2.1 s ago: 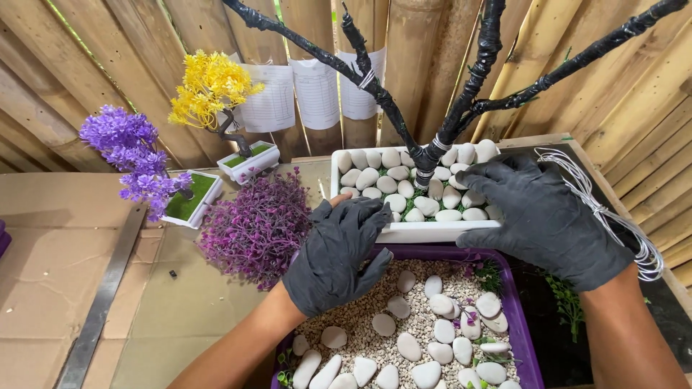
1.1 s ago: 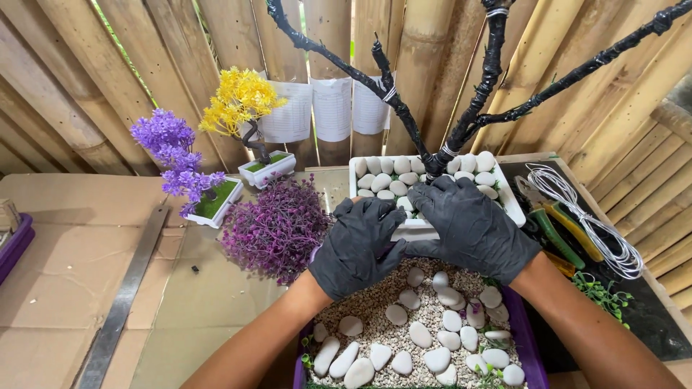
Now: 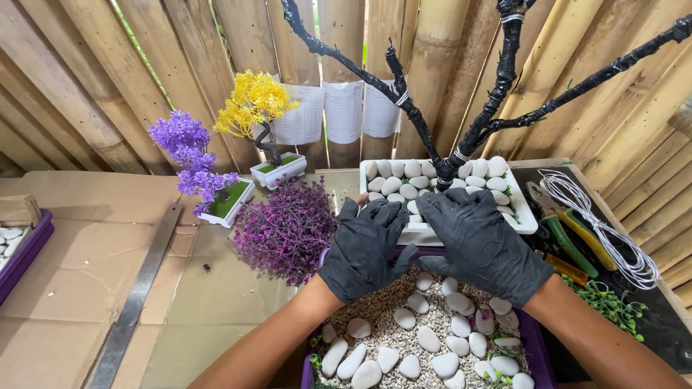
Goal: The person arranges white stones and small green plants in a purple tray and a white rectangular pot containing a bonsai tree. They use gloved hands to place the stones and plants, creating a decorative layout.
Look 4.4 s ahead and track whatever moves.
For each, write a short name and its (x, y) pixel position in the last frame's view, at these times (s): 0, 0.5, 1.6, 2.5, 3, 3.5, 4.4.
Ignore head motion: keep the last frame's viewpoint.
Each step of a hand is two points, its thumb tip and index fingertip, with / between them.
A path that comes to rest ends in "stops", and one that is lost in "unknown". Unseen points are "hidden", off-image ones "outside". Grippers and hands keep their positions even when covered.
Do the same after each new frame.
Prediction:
small white stone: (417, 303) (417, 303) hidden (390, 298) (389, 304) stops
left hand: (417, 252)/(412, 207) (414, 248)/(409, 205) (420, 306)/(418, 274) (393, 291)/(400, 272) (367, 328)/(363, 306) (366, 357)/(361, 309) (337, 338)/(327, 330)
right hand: (417, 267)/(414, 201) (423, 262)/(423, 197) (457, 299)/(459, 286) (484, 283)/(476, 274) (478, 278)/(480, 274) (478, 284)/(478, 277) (457, 345)/(439, 327)

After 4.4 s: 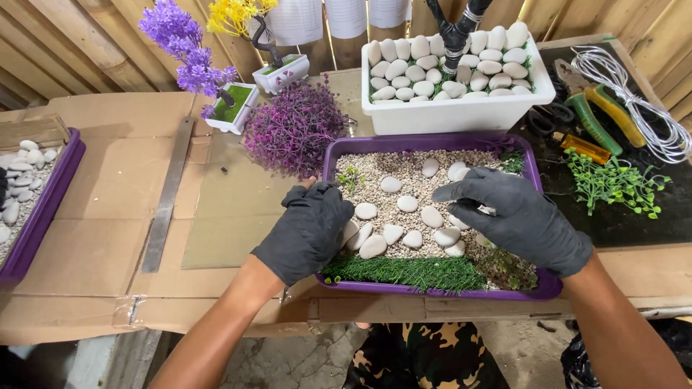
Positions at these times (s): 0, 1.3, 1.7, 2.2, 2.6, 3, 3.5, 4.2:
white oval stone: (431, 216) (431, 216) (431, 216) (431, 216) (432, 220) hidden hidden (523, 84)
left hand: (345, 220)/(336, 213) (355, 221)/(370, 206) (366, 220)/(365, 191) (399, 231)/(427, 206) (391, 217)/(398, 195) (386, 197)/(392, 174) (379, 206)/(383, 179) (384, 195)/(388, 188)
right hand: (452, 208)/(435, 193) (450, 217)/(435, 205) (455, 222)/(455, 214) (450, 241)/(457, 233) (434, 238)/(441, 229) (433, 241)/(441, 227) (463, 197)/(459, 198) (525, 67)/(520, 70)

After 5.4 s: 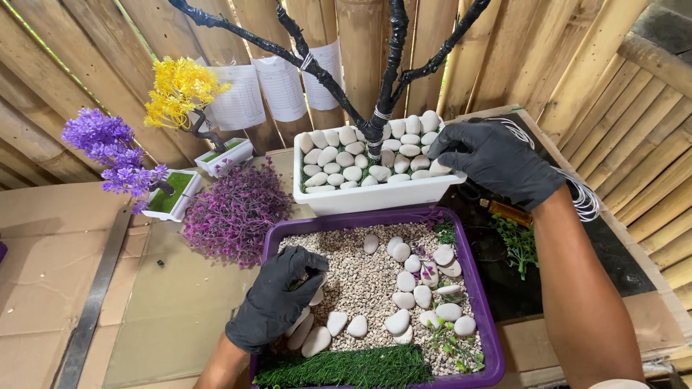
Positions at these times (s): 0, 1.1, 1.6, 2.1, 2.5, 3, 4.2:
white oval stone: (440, 168) (437, 155) (371, 290) stops
small white stone: hidden hidden (319, 274) (374, 212) (366, 277) stops
left hand: (320, 273)/(325, 268) (318, 273)/(326, 265) (314, 267)/(316, 258) (314, 270)/(314, 260) (327, 281)/(328, 264) (335, 284)/(335, 264) (324, 281)/(328, 266)
right hand: (439, 158)/(432, 158) (434, 155)/(443, 158) (347, 269)/(348, 257) (379, 212)/(371, 204) (383, 250)/(383, 242) (411, 276)/(414, 258) (446, 152)/(434, 143)

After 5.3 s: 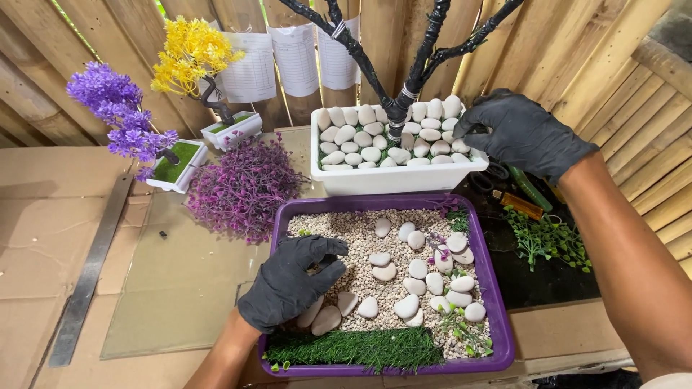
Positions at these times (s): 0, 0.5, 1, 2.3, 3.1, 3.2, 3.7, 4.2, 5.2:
small white stone: (379, 259) (379, 259) (379, 259) (378, 258) (443, 144) (449, 146) (459, 155) stops
left hand: (340, 265)/(343, 248) (341, 265)/(344, 249) (341, 266)/(345, 249) (339, 267)/(338, 236) (318, 271)/(322, 262) (323, 273)/(324, 259) (328, 271)/(330, 268) (328, 277)/(333, 268) (435, 146)/(440, 135)
right hand: (462, 141)/(457, 133) (456, 146)/(453, 139) (454, 143)/(454, 135) (380, 274)/(383, 255) (443, 134)/(440, 131) (448, 139)/(443, 134) (455, 147)/(451, 145) (452, 144)/(454, 148) (451, 144)/(454, 128)

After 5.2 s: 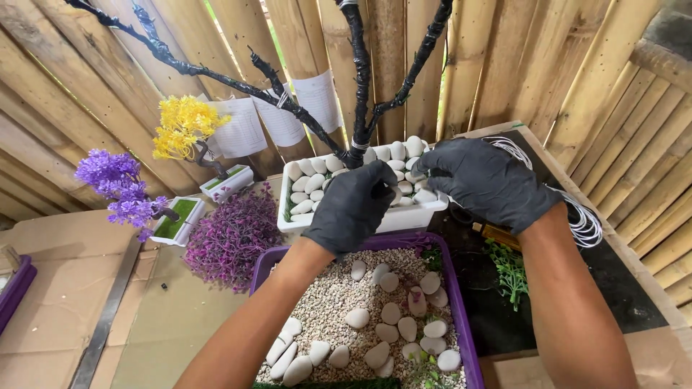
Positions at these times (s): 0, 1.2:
right hand: (411, 188)/(414, 171) (430, 175)/(426, 160)

